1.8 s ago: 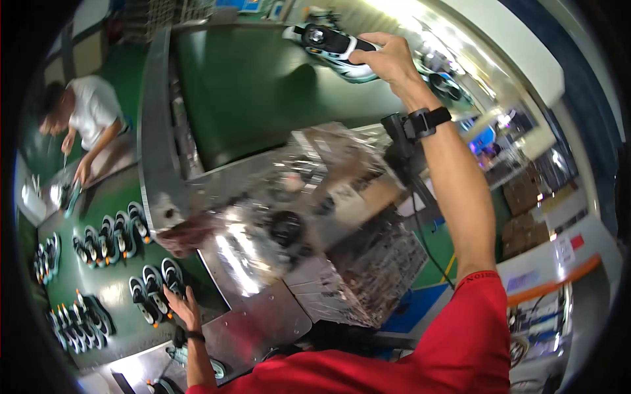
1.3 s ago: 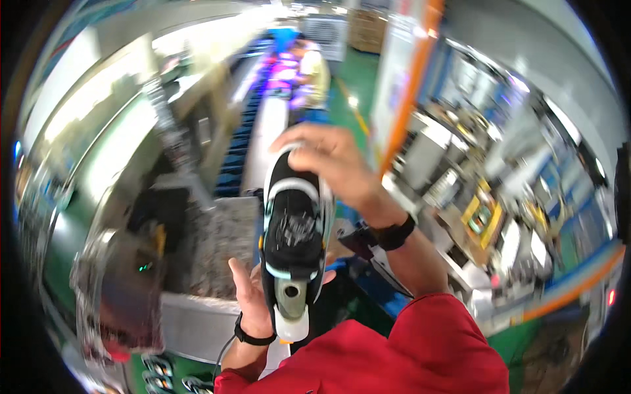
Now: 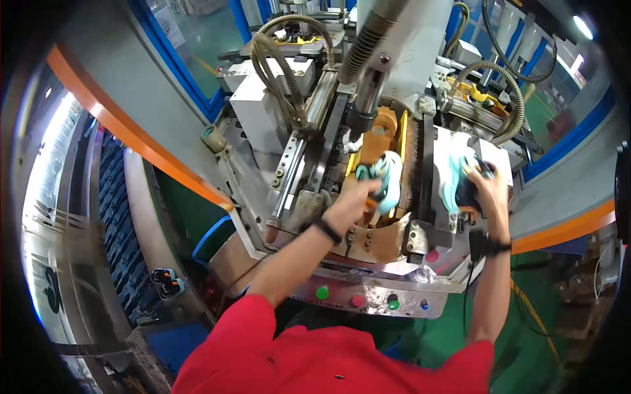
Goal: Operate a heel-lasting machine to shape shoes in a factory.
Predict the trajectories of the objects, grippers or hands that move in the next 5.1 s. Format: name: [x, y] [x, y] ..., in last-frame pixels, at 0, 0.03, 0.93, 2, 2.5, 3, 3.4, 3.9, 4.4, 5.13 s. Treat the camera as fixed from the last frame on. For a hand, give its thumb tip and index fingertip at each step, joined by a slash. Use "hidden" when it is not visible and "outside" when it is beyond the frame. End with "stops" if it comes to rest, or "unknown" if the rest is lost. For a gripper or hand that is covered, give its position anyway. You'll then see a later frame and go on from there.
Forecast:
black and turquoise sneaker: [462, 177] [453, 171] [379, 153] [379, 153] [379, 153] hidden hidden hidden hidden hidden
black and turquoise sneaker: [383, 182] [381, 190] [232, 310] [264, 327] outside outside outside outside hidden hidden
left hand: [376, 181]/[376, 179] [373, 191]/[375, 187] [234, 325]/[234, 314] [257, 334]/[255, 324] [269, 376]/[268, 372] outside outside outside outside [209, 374]/[201, 328]
right hand: [469, 176]/[477, 163] [459, 166]/[467, 153] [313, 269]/[312, 263] [386, 11]/[399, 2] [401, 104]/[401, 92] [107, 198]/[106, 186] unknown

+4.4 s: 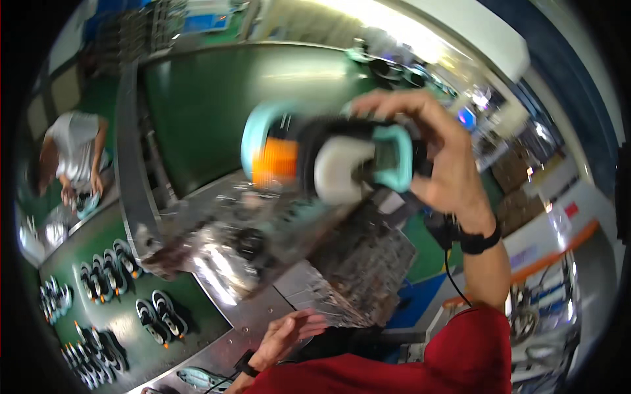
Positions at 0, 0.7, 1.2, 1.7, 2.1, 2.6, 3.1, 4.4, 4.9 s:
black and turquoise sneaker: [330, 153] [473, 371] outside outside [469, 378] [492, 378] [492, 378] hidden hidden
black and turquoise sneaker: hidden [502, 385] [483, 383] [484, 381] [482, 351] [465, 355] [461, 361] [292, 353] [183, 291]
left hand: [288, 316]/[309, 309] [474, 357]/[474, 340] [474, 385]/[470, 375] [474, 382]/[470, 382] [460, 354]/[455, 347] [443, 353]/[440, 350] [440, 360]/[437, 357] [288, 344]/[282, 343] [197, 306]/[180, 304]
right hand: [378, 166]/[375, 116] [460, 379]/[458, 369] outside outside [473, 376]/[476, 380] [432, 374]/[437, 372] [495, 376]/[501, 378] unknown

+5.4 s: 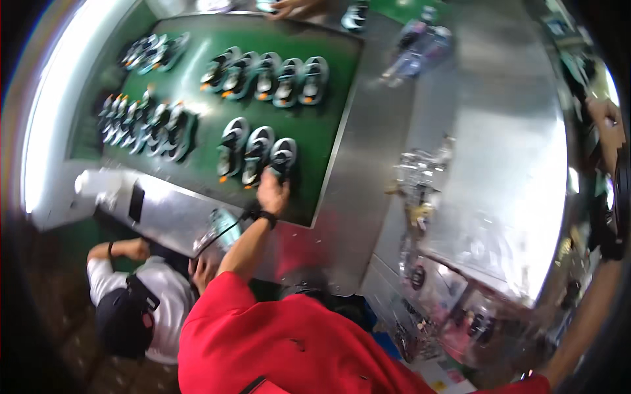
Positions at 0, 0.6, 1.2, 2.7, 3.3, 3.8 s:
black and turquoise sneaker: [281, 161] [294, 180] stops
black and turquoise sneaker: [582, 98] hidden outside outside outside outside
left hand: [281, 183]/[267, 167] [346, 259]/[348, 249] outside outside outside outside

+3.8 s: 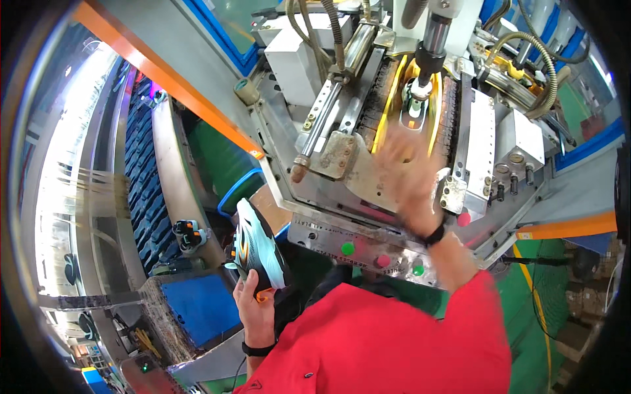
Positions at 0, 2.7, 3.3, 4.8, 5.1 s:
black and turquoise sneaker: [257, 249] outside stops
black and turquoise sneaker: hidden [82, 328] [209, 287] [423, 120] [419, 106]
black and turquoise sneaker: hidden hidden [273, 314] [269, 172] [239, 222]
left hand: [251, 273]/[254, 266] [215, 371]/[216, 362] [198, 326]/[203, 289] [268, 220]/[272, 203] [238, 248]/[241, 241]
right hand: [379, 149]/[393, 138] [83, 316]/[69, 326] [225, 342]/[208, 272] [428, 105]/[438, 100] [407, 122]/[419, 107]

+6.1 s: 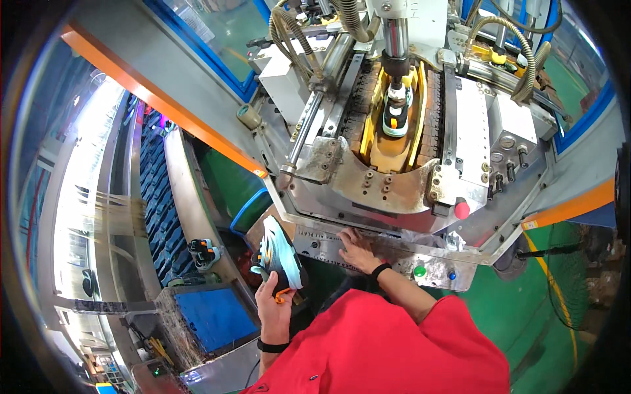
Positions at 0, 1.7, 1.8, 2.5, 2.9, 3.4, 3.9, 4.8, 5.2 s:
black and turquoise sneaker: hidden hidden hidden hidden [411, 120] [411, 120] [408, 113] [262, 243] [277, 253]
black and turquoise sneaker: [278, 257] [266, 390] [266, 390] stops
black and turquoise sneaker: hidden [124, 381] [124, 381] [104, 376] [157, 338] [409, 203] [505, 201] [403, 112] [405, 121]
left hand: [272, 273]/[276, 268] [273, 380]/[278, 390] [273, 380]/[278, 390] [255, 385]/[252, 390] [169, 361]/[164, 326] [373, 196]/[369, 176] [410, 127]/[398, 115] [255, 262]/[258, 254] [269, 271]/[271, 263]
right hand: [341, 251]/[341, 235] [108, 369]/[118, 386] [110, 370]/[120, 387] [107, 373]/[90, 364] [160, 356]/[135, 328] [417, 224]/[427, 199] [511, 218]/[527, 203] [396, 123]/[405, 106] [343, 238]/[343, 232]

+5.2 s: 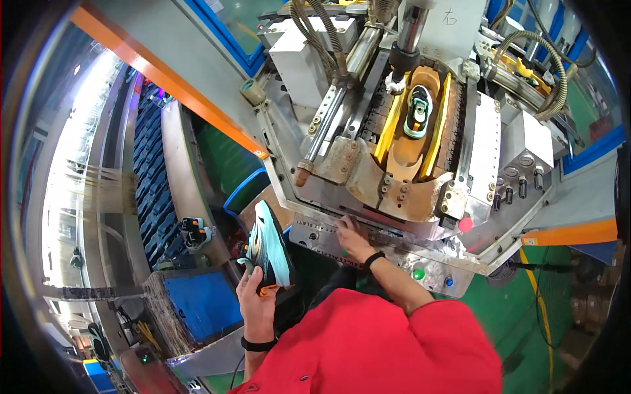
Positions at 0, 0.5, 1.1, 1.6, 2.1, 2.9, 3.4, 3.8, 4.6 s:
black and turquoise sneaker: [266, 248] [274, 271] [253, 340] [234, 372] [230, 378] outside hidden hidden hidden
black and turquoise sneaker: hidden hidden hidden outside [121, 379] [98, 375] [181, 347] [414, 251] [513, 158]
left hand: [256, 269]/[259, 260] [269, 288]/[271, 278] [255, 350]/[255, 343] [235, 378]/[236, 375] [228, 383]/[232, 386] [187, 391]/[181, 372] [181, 348]/[194, 317] [392, 249]/[380, 211] [437, 154]/[437, 152]
right hand: [337, 231]/[338, 225] [318, 270]/[305, 270] unknown

